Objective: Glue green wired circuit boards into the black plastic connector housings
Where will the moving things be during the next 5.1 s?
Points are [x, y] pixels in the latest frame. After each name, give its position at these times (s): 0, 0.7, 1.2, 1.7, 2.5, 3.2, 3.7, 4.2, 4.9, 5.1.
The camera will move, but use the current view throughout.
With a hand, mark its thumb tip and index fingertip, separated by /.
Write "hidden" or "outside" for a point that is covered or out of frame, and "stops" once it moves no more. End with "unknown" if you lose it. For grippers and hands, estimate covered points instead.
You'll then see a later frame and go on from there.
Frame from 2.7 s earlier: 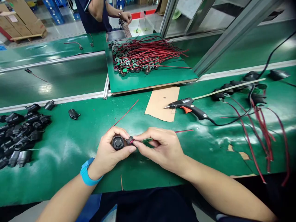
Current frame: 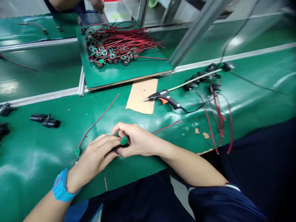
black plastic connector housing: [121, 146] [218, 92] hidden hidden hidden hidden hidden hidden hidden hidden
bunch of black housings with red wires: [203, 79] [203, 79] [203, 79] [214, 74] [219, 74] [278, 46] [218, 72] stops
left hand: [119, 152]/[123, 143] [131, 168]/[131, 148] unknown
right hand: [119, 152]/[113, 138] [221, 97]/[226, 90] [181, 92]/[178, 90] [197, 90]/[203, 84] [195, 76]/[207, 69] [232, 66]/[255, 54] [181, 73]/[182, 70] [131, 63]/[134, 55] [116, 69]/[117, 69] [115, 72]/[117, 71]

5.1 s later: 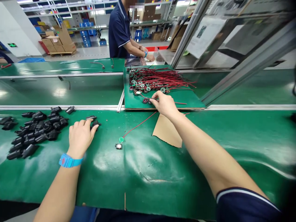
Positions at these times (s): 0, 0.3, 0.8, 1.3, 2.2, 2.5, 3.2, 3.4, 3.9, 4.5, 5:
black plastic connector housing: [95, 124] [100, 126] [107, 126] [140, 160] [139, 160] [145, 160] [150, 165] [150, 164] [148, 158] [155, 160] [171, 154]
green circuit board with coil and red wire: hidden [158, 97] [157, 104] [172, 160] [163, 151] [165, 148] [162, 153] [163, 152] [156, 150] [162, 152] [190, 155]
left hand: [96, 124]/[91, 120] [100, 129]/[99, 123] [110, 128]/[105, 122] [160, 168]/[156, 153] [154, 179]/[146, 159] [153, 176]/[148, 159] [154, 179]/[155, 164] [152, 177]/[155, 161] [148, 166]/[152, 155] [149, 169]/[154, 160] [127, 145]/[120, 127]
right hand: [150, 100]/[152, 99] [151, 99]/[154, 98] [161, 105]/[154, 100] [168, 155]/[176, 134] [160, 157]/[160, 133] [160, 157]/[160, 133] [154, 157]/[147, 154] [154, 159]/[148, 153] [154, 157]/[144, 147] [149, 168]/[142, 152] [177, 165]/[173, 156]

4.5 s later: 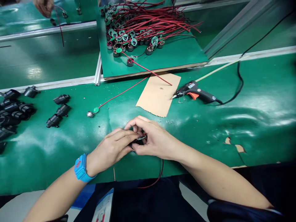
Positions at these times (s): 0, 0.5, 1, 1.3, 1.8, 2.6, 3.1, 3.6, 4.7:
black plastic connector housing: [137, 141] [156, 131] [277, 86] [283, 86] stops
green circuit board with coil and red wire: [141, 138] [182, 135] [268, 112] outside stops
black plastic connector housing: hidden hidden hidden [65, 111] [58, 123] [77, 149] [93, 145] [104, 147] [115, 147]
green circuit board with coil and red wire: [93, 112] [93, 112] [93, 112] [93, 112] [90, 111] [104, 141] [116, 148] [142, 144] [121, 146]
left hand: [134, 146]/[140, 136] [106, 126]/[94, 107] [72, 110]/[74, 106] [80, 109]/[81, 102] [86, 115]/[81, 111] [112, 153]/[105, 135] [119, 155]/[105, 133] [126, 159]/[119, 149] [133, 159]/[121, 118]
right hand: [135, 144]/[126, 131] [165, 139]/[161, 129] [272, 85]/[286, 81] [169, 97]/[168, 90] [98, 115]/[96, 107] [104, 140]/[111, 138] [126, 153]/[119, 148] [144, 141]/[148, 143] [129, 140]/[126, 141]

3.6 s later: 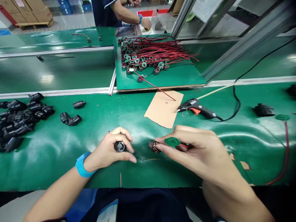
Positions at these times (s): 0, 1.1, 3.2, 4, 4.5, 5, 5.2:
black plastic connector housing: [120, 147] [131, 147] [272, 108] [257, 107] stops
green circuit board with coil and red wire: [155, 146] [134, 147] hidden [246, 109] stops
black plastic connector housing: hidden hidden [84, 120] [97, 125] [119, 149] [120, 150] [122, 149]
green circuit board with coil and red wire: [131, 70] [131, 70] [131, 70] [131, 102] [132, 144] [135, 147] [136, 148]
left hand: [138, 161]/[131, 152] [143, 162]/[135, 123] [85, 122]/[89, 120] [102, 126]/[100, 120] [127, 143]/[138, 139] [137, 153]/[133, 146] [140, 155]/[134, 145]
right hand: [156, 144]/[159, 147] [141, 144]/[137, 145] [252, 103]/[249, 98] [123, 70]/[130, 69] [135, 150]/[132, 140] [135, 145]/[134, 141] [135, 147]/[135, 145]

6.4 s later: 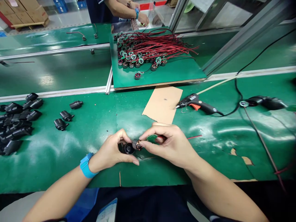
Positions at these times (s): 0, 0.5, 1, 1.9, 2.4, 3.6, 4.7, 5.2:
black plastic connector housing: [127, 148] [134, 150] [133, 143] [133, 148] [250, 103] [257, 91] stops
green circuit board with coil and red wire: [138, 145] [136, 149] [138, 137] [140, 149] [263, 112] [248, 97] stops
black plastic connector housing: hidden hidden hidden hidden hidden [104, 116] [122, 144] [117, 144]
green circuit board with coil and red wire: [137, 76] [137, 76] [137, 76] [137, 76] [137, 76] [138, 75] [137, 142] [135, 136]
left hand: [141, 165]/[128, 144] [142, 165]/[139, 149] [136, 149]/[139, 139] [138, 159]/[135, 134] [81, 109]/[77, 104] [112, 115]/[109, 114] [137, 144]/[134, 142] [133, 141]/[133, 143]
right hand: [140, 142]/[140, 142] [140, 143]/[133, 140] [136, 145]/[131, 134] [138, 155]/[136, 146] [242, 109]/[258, 106] [132, 80]/[134, 74] [138, 148]/[135, 139] [140, 139]/[137, 141]

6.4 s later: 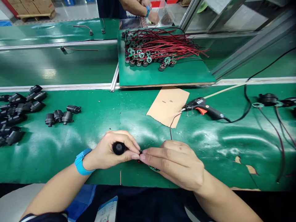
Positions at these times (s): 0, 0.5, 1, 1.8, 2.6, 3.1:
black plastic connector housing: [119, 148] [53, 113] [125, 142] [136, 147] [135, 142] [135, 140]
green circuit board with coil and red wire: [141, 156] [147, 156] [144, 152] [140, 147] [142, 138] [140, 137]
left hand: [140, 157]/[140, 156] [58, 97]/[54, 103] [141, 159]/[134, 139] [145, 161]/[143, 144] [139, 145]/[141, 139] [142, 150]/[138, 126]
right hand: [155, 158]/[142, 157] [161, 165]/[152, 162] unknown

